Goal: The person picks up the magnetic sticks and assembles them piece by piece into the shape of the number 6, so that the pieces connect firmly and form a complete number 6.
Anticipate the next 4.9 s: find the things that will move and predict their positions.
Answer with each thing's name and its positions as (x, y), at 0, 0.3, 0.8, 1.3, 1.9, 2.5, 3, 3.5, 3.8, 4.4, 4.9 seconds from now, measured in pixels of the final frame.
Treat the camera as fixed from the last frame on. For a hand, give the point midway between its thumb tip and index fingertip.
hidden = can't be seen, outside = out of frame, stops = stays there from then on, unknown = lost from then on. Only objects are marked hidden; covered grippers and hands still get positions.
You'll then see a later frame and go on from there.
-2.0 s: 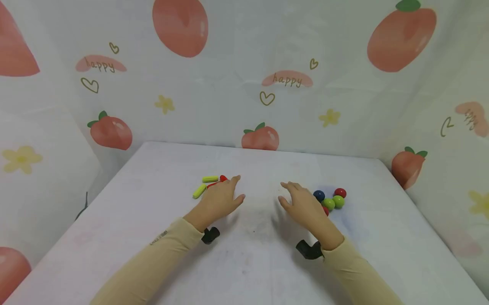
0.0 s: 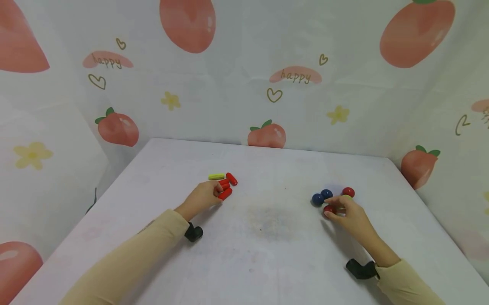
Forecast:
red magnetic stick: (225, 194) (226, 194) (226, 195) (226, 194) (226, 195) (247, 206) (254, 197) (257, 195) (259, 198) stops
left hand: (218, 199) (220, 199) (220, 200) (220, 199) (220, 200) (241, 211) (249, 202) (253, 200) (255, 202) stops

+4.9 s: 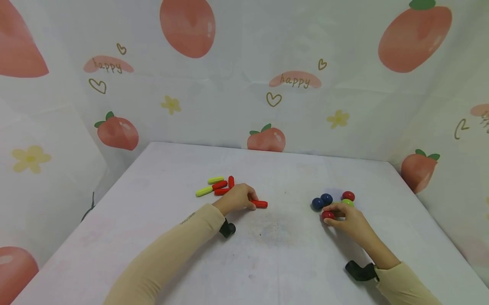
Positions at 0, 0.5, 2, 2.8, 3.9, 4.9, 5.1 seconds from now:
red magnetic ball: (328, 217) (324, 218) (275, 203) stops
right hand: (324, 218) (319, 219) (271, 202) (268, 203) (268, 201) (304, 192) (315, 193)

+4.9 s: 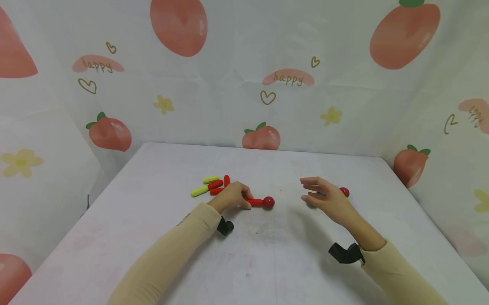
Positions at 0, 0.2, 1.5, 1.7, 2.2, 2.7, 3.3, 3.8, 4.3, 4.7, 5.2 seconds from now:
blue magnetic ball: (312, 201) (312, 201) (312, 201) (312, 201) (312, 201) (309, 205) (308, 206) (306, 203) (299, 198) (287, 199) (271, 206)
right hand: (300, 190) (310, 190) (317, 194) (314, 195) (310, 198) (305, 206) (303, 209) (301, 205) (294, 197) (283, 198) (266, 207)

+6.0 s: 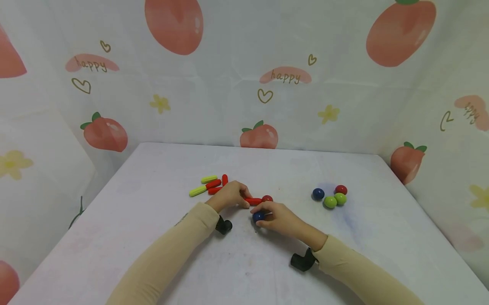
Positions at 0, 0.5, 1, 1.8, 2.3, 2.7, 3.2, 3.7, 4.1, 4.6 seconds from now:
right hand: (252, 221) (252, 221) (252, 220) (252, 221) (251, 222) (251, 222) (250, 223) (255, 211) (264, 193) (262, 200)

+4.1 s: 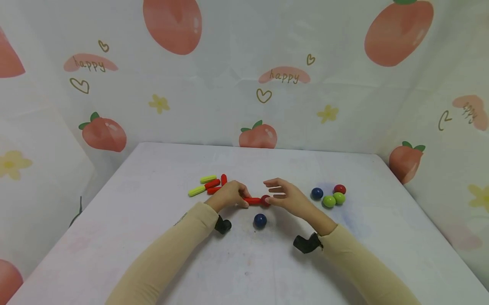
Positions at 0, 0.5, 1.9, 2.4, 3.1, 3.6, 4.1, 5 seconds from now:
blue magnetic ball: (260, 221) (260, 221) (260, 221) (260, 221) (261, 221) (261, 221) (249, 198) (238, 199)
left hand: (247, 205) (247, 205) (246, 202) (250, 192) (262, 221) (262, 223) (250, 198) (238, 198)
right hand: (263, 192) (261, 200) stops

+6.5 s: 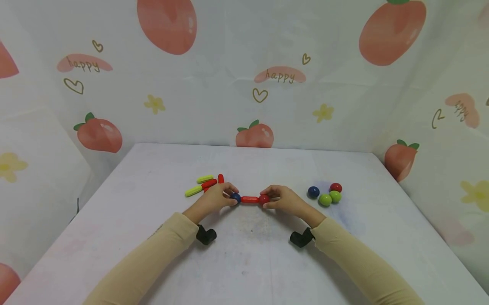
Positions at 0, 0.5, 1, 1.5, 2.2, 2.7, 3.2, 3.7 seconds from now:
red magnetic stick: (207, 190) (207, 190) (207, 190) (214, 191) (227, 196) (226, 197) (225, 197) (220, 197)
red magnetic stick: (221, 179) (221, 179) (221, 179) (221, 179) (233, 184) stops
left hand: (235, 199) (222, 173) (204, 174) (210, 188) (220, 193) (226, 192) (226, 192) (221, 190)

